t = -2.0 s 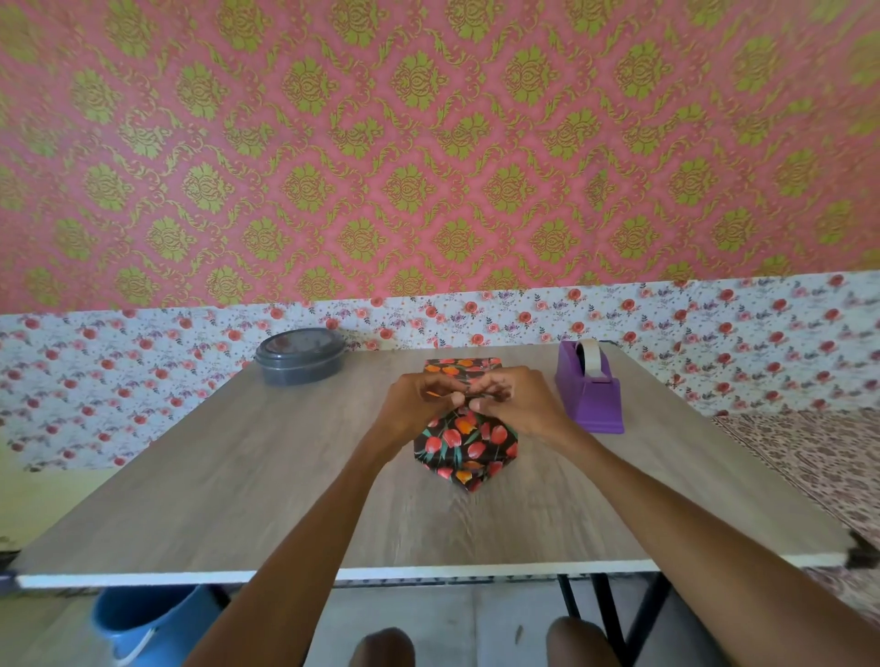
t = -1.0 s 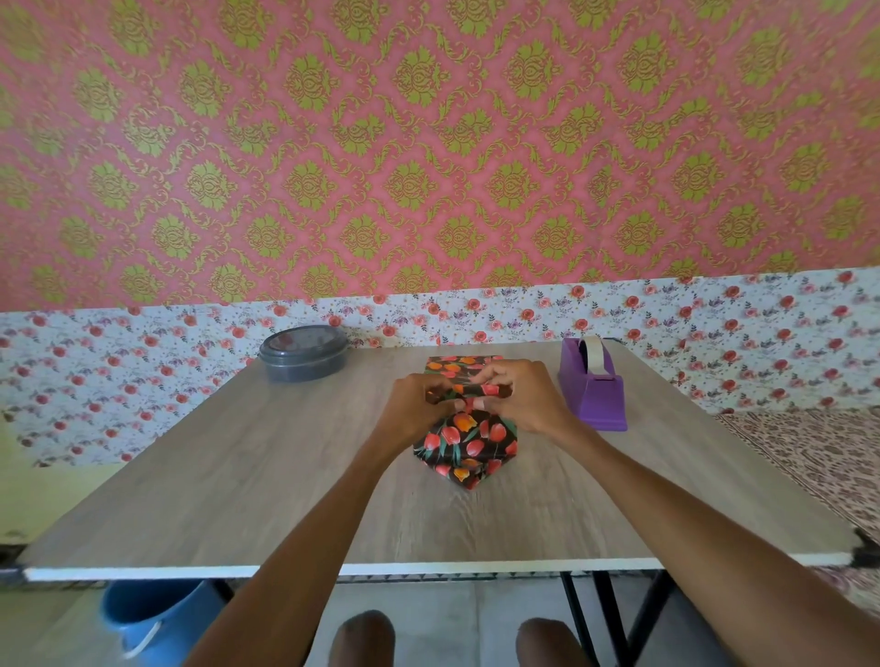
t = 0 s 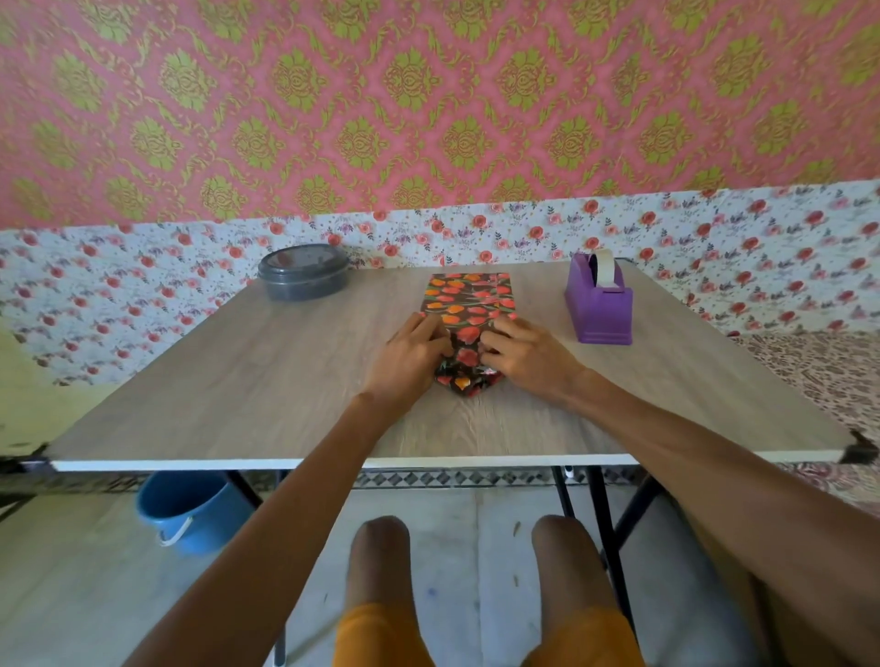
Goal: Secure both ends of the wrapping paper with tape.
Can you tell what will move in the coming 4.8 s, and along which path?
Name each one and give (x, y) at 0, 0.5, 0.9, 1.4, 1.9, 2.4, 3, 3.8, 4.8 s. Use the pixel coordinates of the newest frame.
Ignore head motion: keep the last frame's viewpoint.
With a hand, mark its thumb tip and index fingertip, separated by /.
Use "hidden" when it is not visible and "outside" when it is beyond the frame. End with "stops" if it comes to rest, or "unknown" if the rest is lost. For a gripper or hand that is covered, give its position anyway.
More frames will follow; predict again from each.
left hand: (437, 364)/(446, 355) (451, 375)/(458, 342) (457, 325)/(461, 309) (468, 291)/(476, 286) (471, 299)/(472, 290) (471, 298)/(472, 290) (469, 303)/(470, 295) (485, 298)/(477, 281) (463, 311)/(477, 300)
right hand: (492, 350)/(488, 355) (498, 350)/(483, 344) (492, 313)/(496, 285) (487, 321)/(490, 291) (482, 311)/(496, 305) (515, 284)/(508, 280) (515, 280)/(490, 267) (493, 313)/(490, 292) (516, 319)/(496, 306)

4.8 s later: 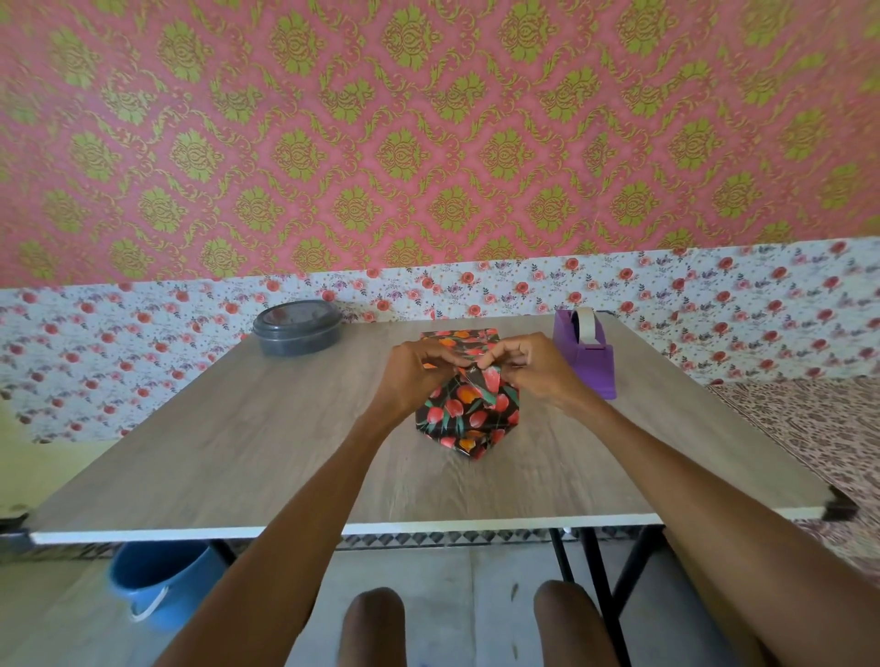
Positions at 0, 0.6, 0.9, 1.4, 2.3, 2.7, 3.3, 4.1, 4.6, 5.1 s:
left hand: (451, 369)/(464, 359) (456, 371)/(463, 362) (465, 361)/(468, 365) (474, 372)/(472, 361) (472, 379)/(467, 366) (474, 374)/(473, 368) (452, 407)/(467, 396) (472, 413)/(466, 411) (469, 419)/(474, 379) (477, 417)/(472, 381)
right hand: (502, 376)/(483, 364) (495, 377)/(486, 366) (506, 379)/(489, 367) (505, 360)/(483, 367) (489, 373)/(488, 367) (490, 390)/(489, 367) (503, 414)/(493, 403) (504, 416)/(498, 420) (499, 403)/(511, 392) (492, 414)/(507, 362)

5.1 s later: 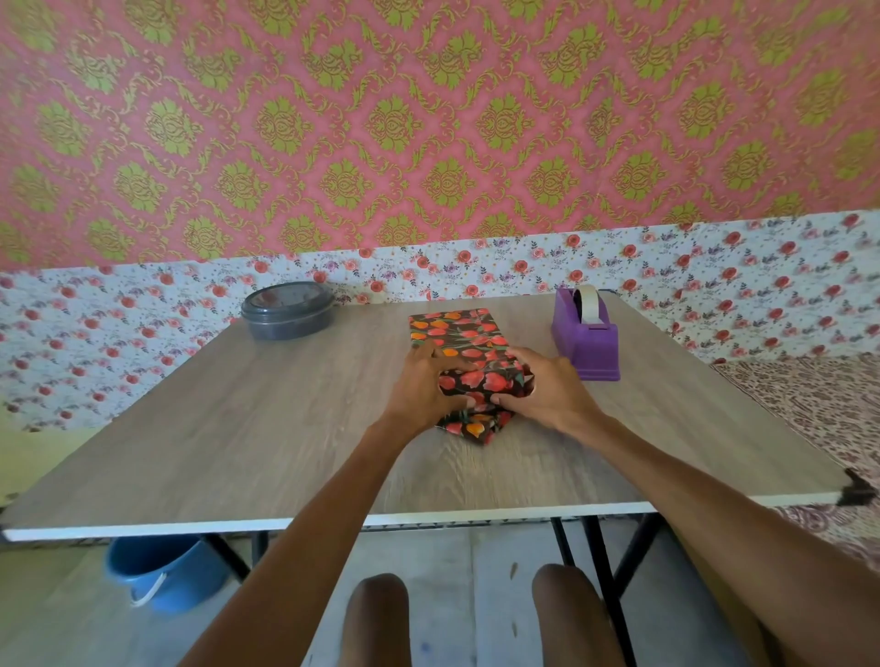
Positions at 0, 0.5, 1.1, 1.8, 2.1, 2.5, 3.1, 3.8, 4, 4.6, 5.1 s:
box wrapped in black tulip-print paper: (469, 362) (473, 359) (489, 348) stops
left hand: (475, 402)/(470, 364) (483, 399)/(476, 354) (500, 388)/(503, 345) stops
right hand: (491, 398)/(506, 344) (503, 398)/(514, 342) (550, 347)/(550, 325) (588, 331)/(603, 333) (590, 316)/(606, 322) (592, 306)/(605, 313) (600, 322)/(599, 327) (602, 341)/(602, 344) (605, 333)/(608, 345) (601, 363)/(613, 364) (541, 385)/(547, 389)

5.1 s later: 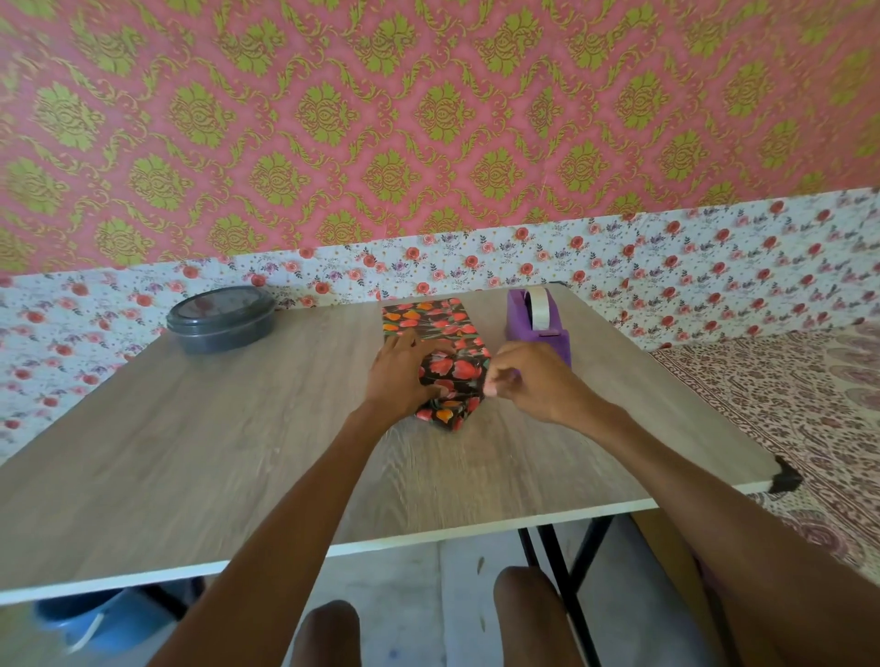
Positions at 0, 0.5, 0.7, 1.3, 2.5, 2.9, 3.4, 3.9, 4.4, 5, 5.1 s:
box wrapped in black tulip-print paper: (437, 352) (434, 352) (434, 351) (435, 352) (434, 353) (433, 354) (436, 355) (415, 325) (373, 331) (402, 347) (401, 343)
left hand: (447, 389)/(446, 346) (443, 388)/(446, 346) (445, 388)/(444, 344) (443, 388)/(445, 346) (474, 389)/(446, 357) (432, 396)/(443, 343) (433, 397)/(447, 353) (408, 356)/(387, 301) (396, 343)/(350, 311) (386, 362)/(346, 336) (394, 351)/(359, 310)
right hand: (486, 390)/(492, 394) (472, 398)/(433, 363) (468, 385)/(454, 346) (466, 387)/(452, 323) (496, 373)/(486, 340) (480, 380)/(469, 351) (475, 380)/(479, 333) (441, 330)/(443, 283) (411, 351)/(391, 310) (430, 323)/(430, 314) (428, 320)/(431, 314)

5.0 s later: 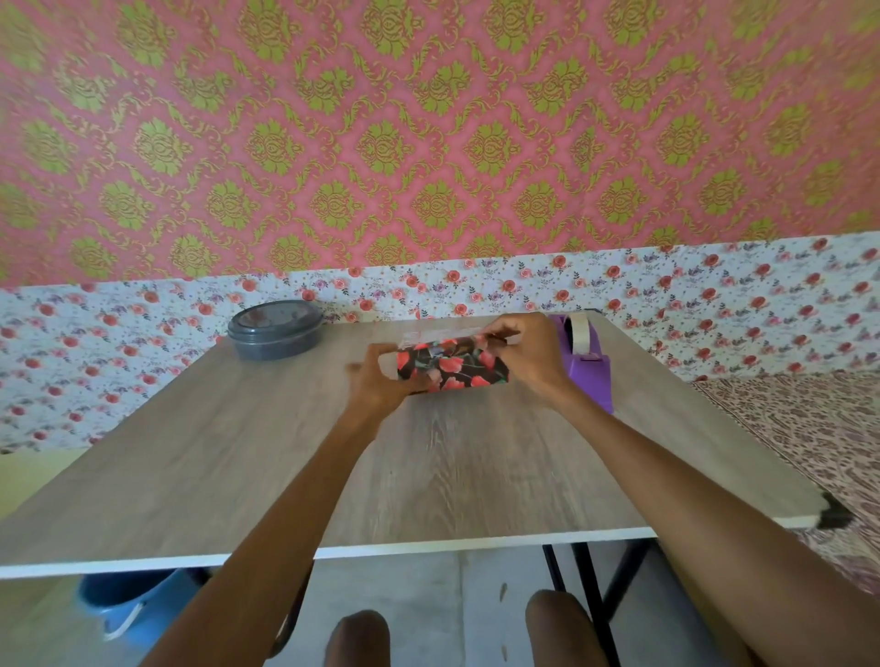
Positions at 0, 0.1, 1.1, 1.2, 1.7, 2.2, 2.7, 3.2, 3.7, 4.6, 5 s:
box wrapped in black tulip-print paper: (451, 363) (451, 360) (493, 372) stops
left hand: (436, 376)/(399, 350) (445, 367)/(413, 327) (504, 370)/(500, 369) (505, 369)/(500, 371) (504, 369)/(498, 369) (502, 367)/(494, 369) (502, 367)/(495, 371) (505, 365)/(493, 376) (506, 365)/(487, 385) (506, 370)/(492, 381) (506, 369)/(499, 375)
right hand: (478, 342)/(479, 334) (477, 339)/(480, 334) (599, 353)/(600, 363) (591, 356)/(593, 359) (592, 359)/(586, 357) (589, 349)/(595, 347) (588, 366)/(593, 369) (586, 371)/(584, 373) (529, 400)/(540, 325) (528, 390)/(543, 363) (502, 402)/(534, 374)

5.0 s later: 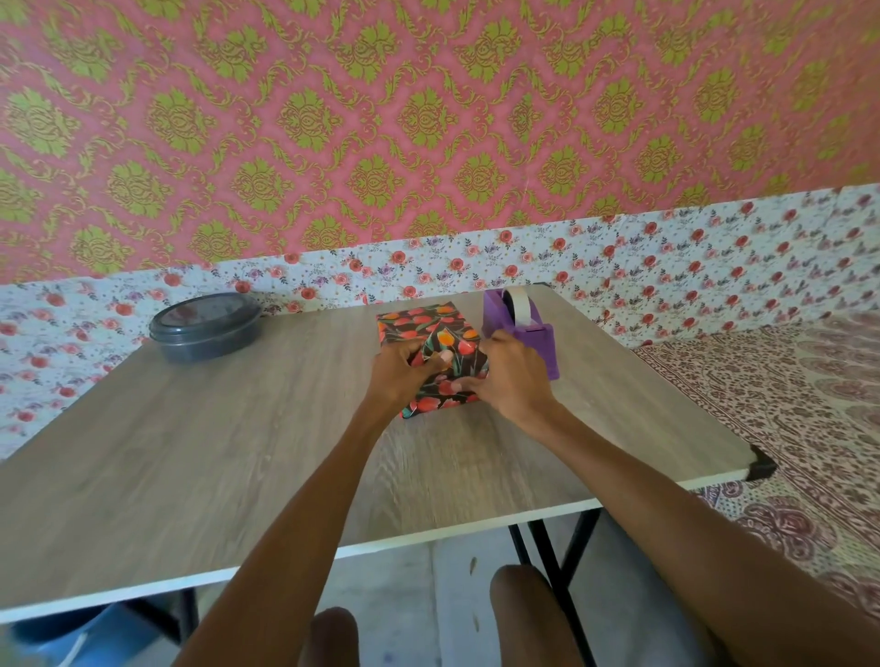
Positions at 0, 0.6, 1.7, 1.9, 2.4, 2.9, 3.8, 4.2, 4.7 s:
box wrapped in black tulip-print paper: (435, 355) (436, 354) (438, 354) (436, 355) (441, 367) (432, 317) (421, 322) stops
left hand: (450, 352)/(443, 359) (452, 352)/(441, 362) (419, 393)/(424, 382) (430, 398)/(431, 382) (431, 371)/(431, 364) (410, 222)/(407, 220) (386, 218)/(394, 203) (376, 209)/(391, 206) (400, 211)/(399, 213)
right hand: (448, 386)/(480, 355) (464, 390)/(482, 357) (488, 386)/(474, 376) (485, 389)/(474, 381) (464, 365)/(465, 353) (438, 228)/(441, 210) (431, 215)/(429, 201) (439, 214)/(430, 203) (422, 208)/(427, 203)

